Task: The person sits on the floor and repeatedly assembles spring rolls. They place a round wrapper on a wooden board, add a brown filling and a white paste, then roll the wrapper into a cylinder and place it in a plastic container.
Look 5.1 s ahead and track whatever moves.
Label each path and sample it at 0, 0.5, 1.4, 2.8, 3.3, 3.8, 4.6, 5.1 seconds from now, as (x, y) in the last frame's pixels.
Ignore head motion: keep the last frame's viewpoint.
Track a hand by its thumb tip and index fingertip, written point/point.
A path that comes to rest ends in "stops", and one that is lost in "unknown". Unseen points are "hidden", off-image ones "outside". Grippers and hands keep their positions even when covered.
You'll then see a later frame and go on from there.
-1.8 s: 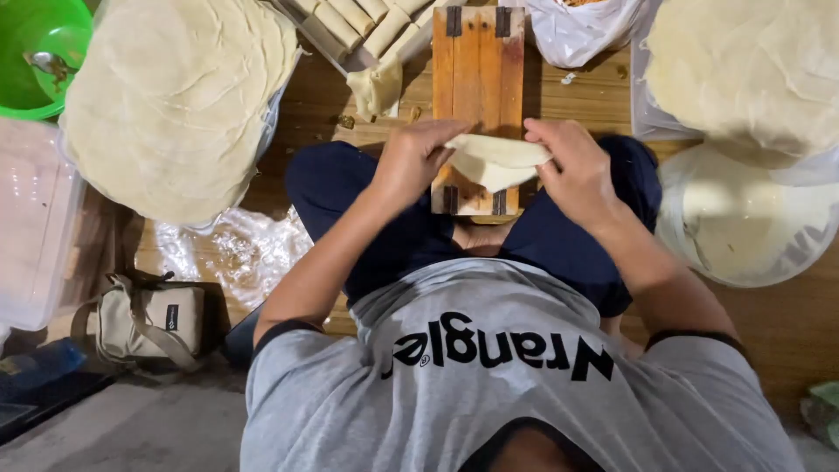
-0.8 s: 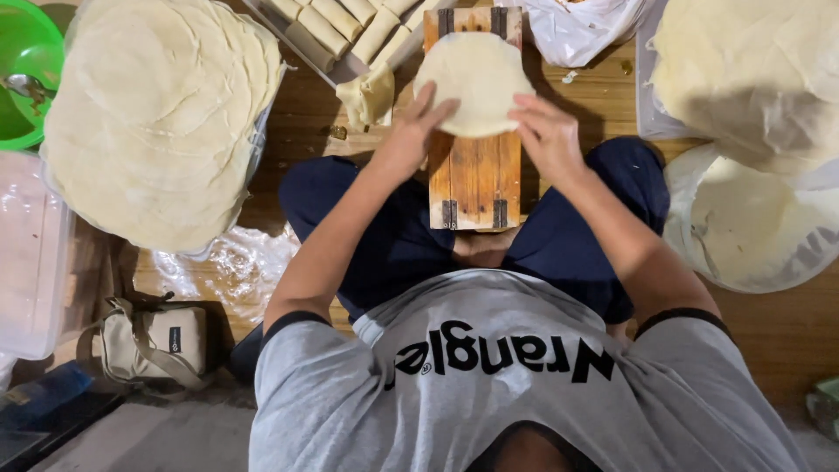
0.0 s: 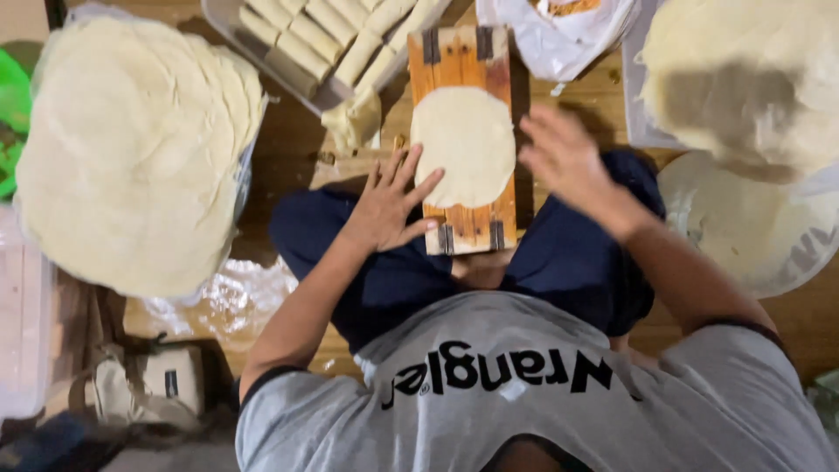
metal spoon: (696, 236) hidden hidden hidden (692, 237) (687, 237) (690, 223) (699, 206)
clump of brown filling: hidden outside (470, 156) (453, 175) (440, 172) (443, 168) stops
left hand: (437, 228)/(442, 173) (439, 207)/(432, 154) (417, 184)/(409, 154) (462, 187)/(461, 174) (469, 181)/(470, 164) (464, 176)/(464, 165) (454, 174)/(454, 172) (442, 180)/(445, 173)
right hand: (522, 152)/(522, 119) outside (469, 155)/(469, 153) (651, 199)/(651, 191) (669, 253)/(682, 260) (677, 246)/(675, 244) (686, 252)/(685, 244) (697, 248)/(696, 238)

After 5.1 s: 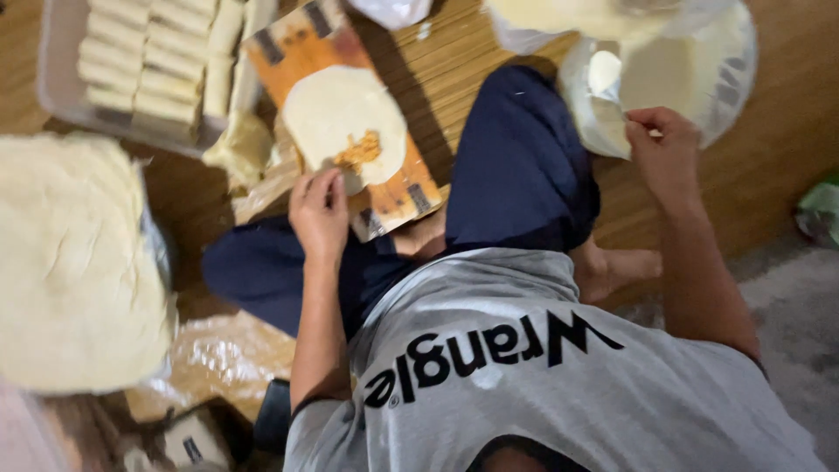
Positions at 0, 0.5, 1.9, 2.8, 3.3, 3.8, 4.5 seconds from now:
metal spoon: (610, 89) (359, 144) (637, 129) (646, 137) stops
left hand: (338, 181)/(337, 173) (356, 192)/(354, 177) (345, 182)/(340, 180) (338, 185)/(336, 180) (346, 189)/(341, 179) (355, 182)/(350, 186) (352, 183)/(348, 189)
right hand: (634, 130)/(630, 119) (401, 156)/(391, 151) (659, 139)/(664, 134) (501, 111)/(479, 81) (615, 93)/(607, 87) (574, 176)/(617, 150) (574, 159)/(560, 134)

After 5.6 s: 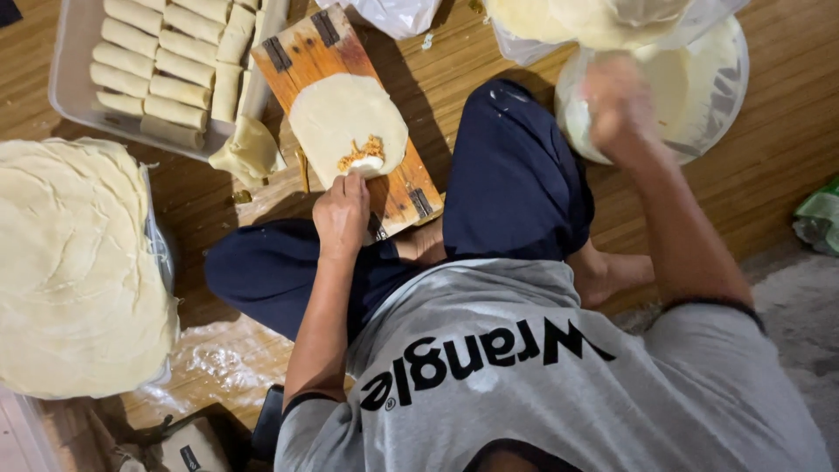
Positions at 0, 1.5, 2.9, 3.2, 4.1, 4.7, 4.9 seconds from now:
round spring roll wrapper: (347, 128) (333, 122) (335, 121) (338, 122) (323, 124) (319, 125) (315, 131)
left hand: (357, 184)/(353, 171) (330, 178)/(327, 170) (349, 173)/(335, 143) (372, 179)/(360, 145) (362, 148)/(358, 156) (360, 163)/(343, 140) (358, 167)/(340, 148)
right hand: (595, 109)/(583, 93) (373, 151)/(374, 149) (371, 136)/(379, 131) (373, 135)/(378, 130) (397, 191)/(396, 160) (404, 186)/(402, 149) (399, 154)/(399, 113)

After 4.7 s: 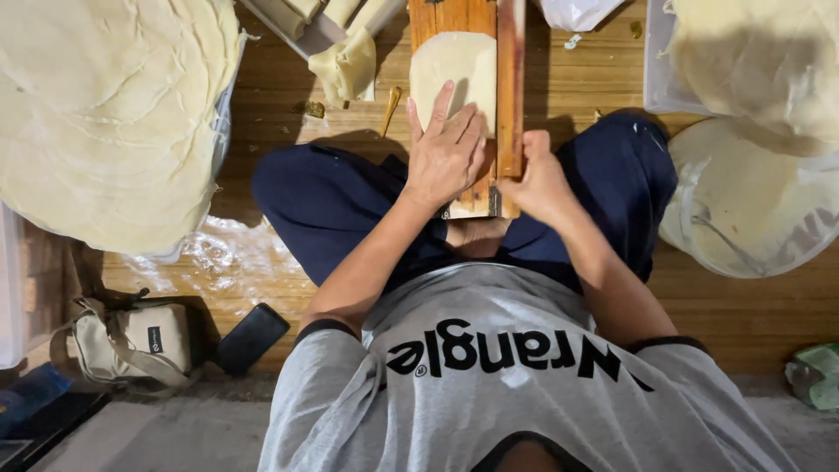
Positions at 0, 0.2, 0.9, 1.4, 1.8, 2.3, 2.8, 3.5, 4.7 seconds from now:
round spring roll wrapper: (454, 83) (445, 87) (419, 95) (420, 96) (424, 95) (426, 94) (446, 90) (466, 83) (476, 61)
left hand: (482, 140)/(479, 110) (481, 143)/(473, 116) (394, 135)/(390, 139) (436, 146)/(426, 133) (436, 148)/(428, 130) (444, 140)/(422, 113) (458, 146)/(445, 115) (448, 108)/(453, 91) (471, 102)/(467, 57)
right hand: (502, 181)/(519, 145) (513, 149)/(532, 110) (406, 143)/(414, 150) (417, 87)/(421, 55) (429, 86)/(431, 52) (437, 78)/(441, 72) (462, 151)/(469, 126) (498, 105)/(485, 97) (495, 104)/(490, 61)

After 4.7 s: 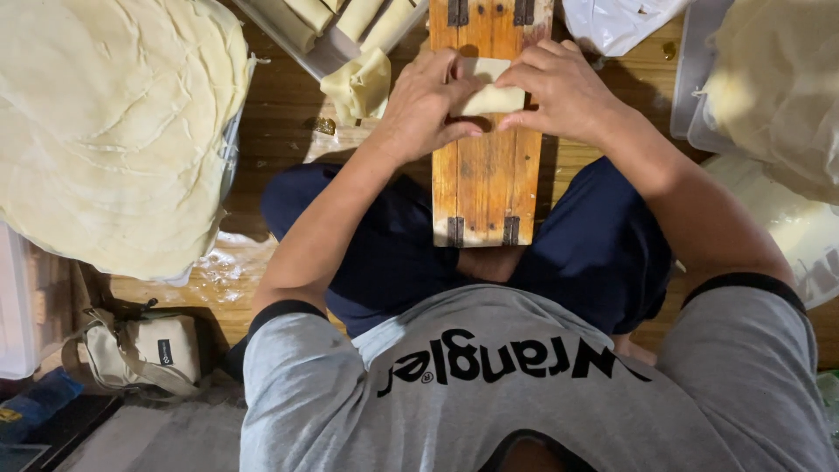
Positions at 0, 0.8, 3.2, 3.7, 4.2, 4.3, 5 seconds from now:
round spring roll wrapper: (489, 89) (486, 65) hidden outside stops
left hand: (482, 129)/(480, 83) (469, 87)/(471, 40) outside (431, 34)/outside (741, 172)/(772, 156) (738, 238)/(768, 225) (710, 283)/(740, 279)
right hand: (506, 128)/(502, 84) (496, 92)/(500, 50) unknown

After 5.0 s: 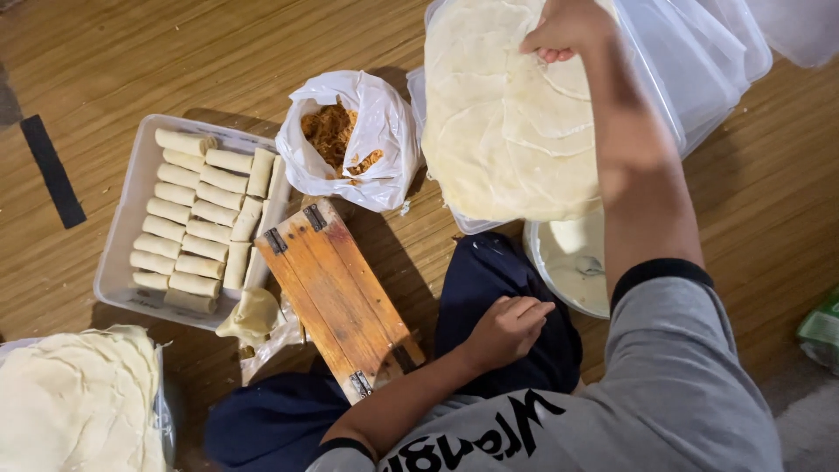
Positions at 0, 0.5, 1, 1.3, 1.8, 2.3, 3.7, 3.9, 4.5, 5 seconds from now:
round spring roll wrapper: (577, 50) (580, 51) (585, 59) (588, 50) (573, 54) (580, 42) (355, 370) (314, 367) (283, 273) (316, 307)
left hand: (540, 322)/(551, 308) (541, 321)/(550, 306) (536, 253)/(544, 252) (542, 74)/(520, 40) (556, 83)/(556, 64) (581, 78)/(586, 61) (333, 340)/(326, 312) (305, 346)/(298, 336) (286, 277)/(285, 267) (330, 327)/(331, 314)
right hand: (534, 50)/(545, 54) (542, 44)/(546, 52) (550, 53)/(556, 55) (558, 44)/(558, 29) (520, 49)/(543, 44) (586, 29)/(591, 20) (410, 303)/(402, 298) (375, 311)/(350, 305) (334, 244)/(324, 245) (366, 301)/(360, 298)

